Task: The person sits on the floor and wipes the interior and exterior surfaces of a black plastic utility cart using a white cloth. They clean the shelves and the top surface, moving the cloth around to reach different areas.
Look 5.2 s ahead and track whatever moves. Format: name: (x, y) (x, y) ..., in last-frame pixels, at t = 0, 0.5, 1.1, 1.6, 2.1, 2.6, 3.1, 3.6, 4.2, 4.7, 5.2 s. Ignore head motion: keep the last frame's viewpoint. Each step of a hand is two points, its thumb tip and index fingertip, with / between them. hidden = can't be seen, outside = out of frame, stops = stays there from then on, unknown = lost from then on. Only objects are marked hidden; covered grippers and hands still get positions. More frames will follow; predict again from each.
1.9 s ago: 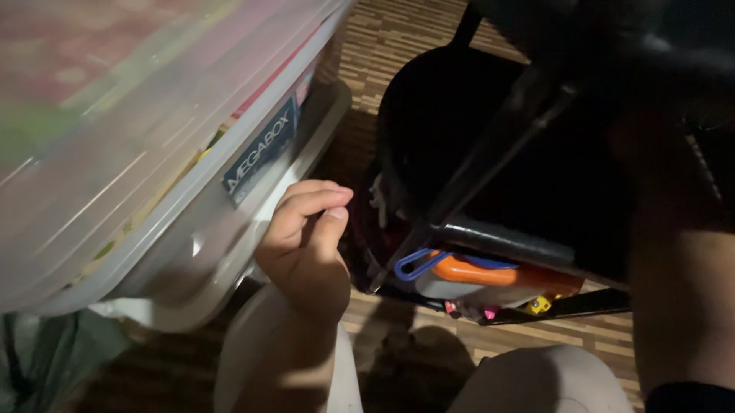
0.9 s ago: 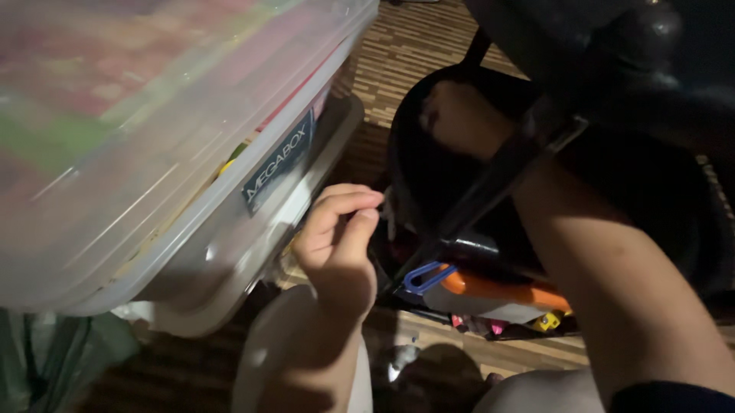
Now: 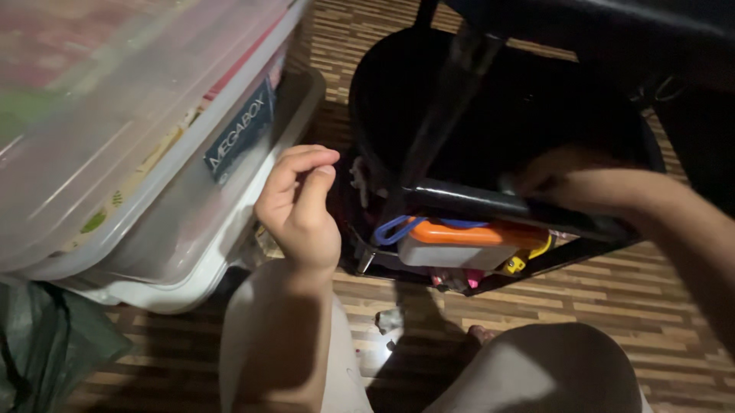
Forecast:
crumpled white cloth: (509, 184) (528, 133) (379, 21) (328, 115) (378, 177) (436, 189) (539, 217) (569, 191) (602, 187) (576, 193) hidden
left hand: (327, 168)/(330, 158) (318, 166)/(321, 155) (300, 165)/(299, 150) (296, 164)/(296, 151) (296, 171)/(299, 159) (315, 172)/(318, 163) (434, 202)/(444, 198) (567, 204)/(572, 182) (601, 178)/(587, 181) (611, 167)/(616, 170) (584, 203)/(583, 202)
right hand: (537, 192)/(519, 193) (519, 128)/(540, 145) (378, 13)/(389, 35) (361, 102)/(327, 111) (403, 162)/(384, 169) (471, 185)/(440, 182) (552, 214)/(534, 202) (570, 193)/(574, 176) (542, 262)/(523, 238) (537, 248)/(524, 233) (540, 243)/(527, 231)

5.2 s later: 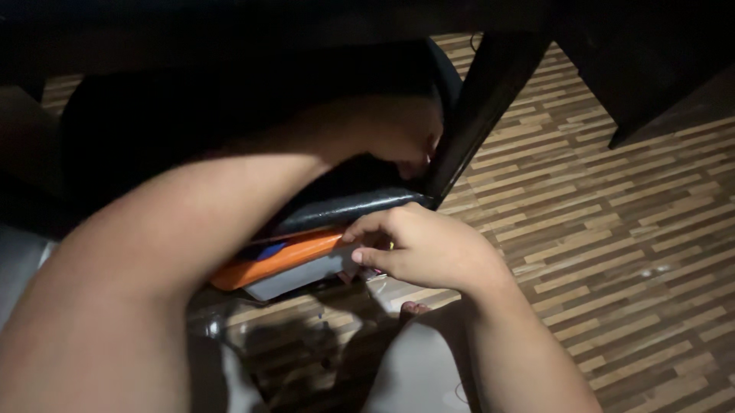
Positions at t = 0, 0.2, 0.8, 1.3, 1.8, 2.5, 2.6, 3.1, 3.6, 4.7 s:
left hand: (419, 171)/(422, 168) (428, 159)/(430, 144) (455, 145)/(435, 134) (457, 61)/(460, 64) (326, 35)/(327, 39) (302, 66)/(305, 68) (302, 76)/(304, 78) (206, 41)/(211, 43) (206, 34)/(210, 36) (229, 62)/(233, 63)
right hand: (352, 257)/(344, 242) (356, 258)/(343, 232) (357, 259)/(345, 231) (362, 262)/(349, 243) (366, 265)/(348, 246) (366, 273)/(349, 245) (366, 273)/(350, 244) (357, 277)/(353, 252) (357, 288)/(347, 260) (352, 216)/(352, 215)

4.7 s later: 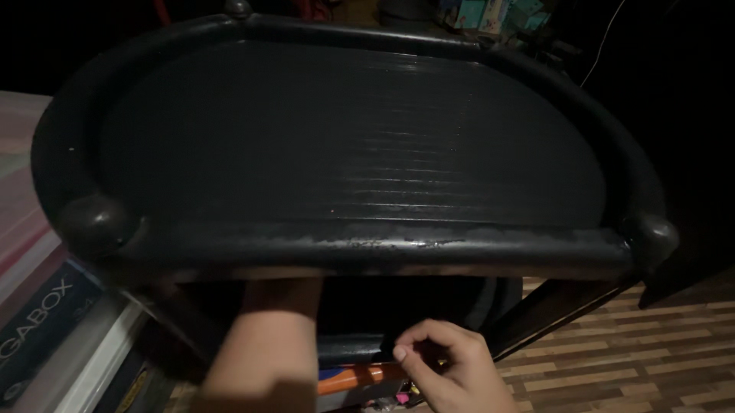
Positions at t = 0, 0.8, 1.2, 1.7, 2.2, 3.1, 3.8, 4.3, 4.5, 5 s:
crumpled white cloth: hidden hidden hidden hidden hidden (350, 385) outside outside hidden hidden
left hand: (307, 179)/(309, 180) (377, 182)/(377, 183) (374, 183)/(374, 184) (295, 163)/(294, 164) (370, 174)/(371, 174) outside/(341, 402) outside outside (231, 18)/(237, 12) (233, 30)/(242, 10)
right hand: (397, 350)/(397, 348) (392, 351)/(390, 345) (397, 350)/(395, 345) (394, 350)/(395, 352) (397, 338)/(398, 325) (366, 366)/(364, 351) outside (320, 367)/(318, 348) (325, 363)/(324, 347) (328, 362)/(324, 343)

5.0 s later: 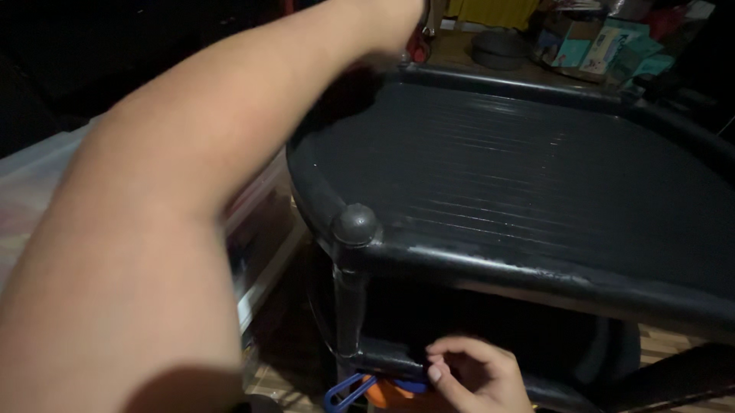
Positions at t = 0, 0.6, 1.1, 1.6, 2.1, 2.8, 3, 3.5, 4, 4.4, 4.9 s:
crumpled white cloth: hidden hidden hidden (375, 42) (387, 57) (356, 72) (346, 76) (319, 90) (292, 118) (382, 65) (531, 91)
left hand: (386, 64)/(396, 48) (401, 70)/(408, 72) (402, 70)/(406, 69) (371, 40)/(375, 30) (379, 52)/(385, 52) (352, 59)/(346, 50) (328, 81)/(318, 71) (309, 95)/(312, 91) (281, 119)/(295, 108) (364, 76)/(377, 73) (581, 123)/(576, 126)
right hand: (433, 369)/(430, 350) (424, 372)/(424, 354) (425, 371)/(423, 350) (424, 368)/(422, 350) (424, 365)/(421, 351) (418, 363)/(417, 347) (419, 365)/(417, 350) (422, 365)/(420, 351) (425, 369)/(423, 352) (422, 367)/(418, 355) (427, 379)/(428, 363)

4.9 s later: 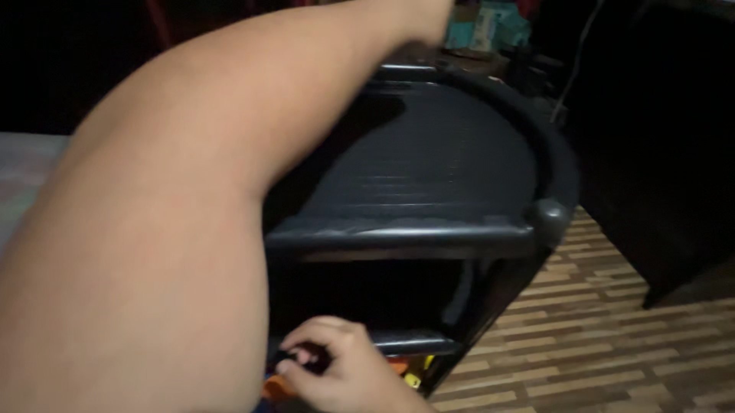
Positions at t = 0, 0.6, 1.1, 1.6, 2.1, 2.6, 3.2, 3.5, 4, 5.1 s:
crumpled white cloth: (319, 67) (456, 74) hidden hidden hidden hidden hidden hidden (507, 164) (571, 126)
left hand: (402, 92)/(403, 95) (359, 197)/(360, 197) (404, 114)/(409, 112) (436, 67)/(442, 63) (443, 66)/(444, 61) (441, 45)/(447, 42) (453, 79)/(455, 77) (510, 131)/(505, 129) (515, 158)/(508, 160) (573, 120)/(594, 137)
right hand: (281, 367)/(287, 351) (306, 374)/(286, 348) (300, 368)/(288, 335) (416, 388)/(404, 371) (552, 139)/(551, 114) (559, 141)/(567, 118) (554, 141)/(570, 128) (550, 142)/(565, 131) (557, 143)/(571, 134) (572, 262)/(575, 252)

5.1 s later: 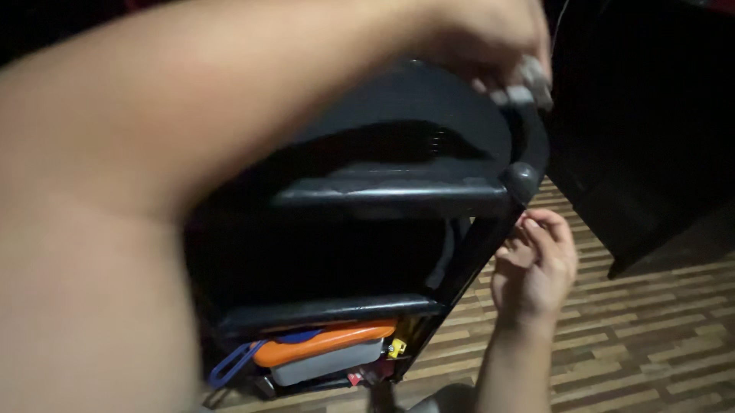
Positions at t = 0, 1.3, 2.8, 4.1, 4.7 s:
crumpled white cloth: (527, 84) (256, 234) outside hidden hidden
left hand: (529, 77)/(548, 94) (191, 233)/(250, 244) outside (220, 382)/(226, 373) (221, 385)/(226, 378)
right hand: (532, 220)/(535, 211) (545, 271)/(539, 280) (426, 351)/(418, 351) (316, 211)/(329, 205) (289, 286)/(282, 281)

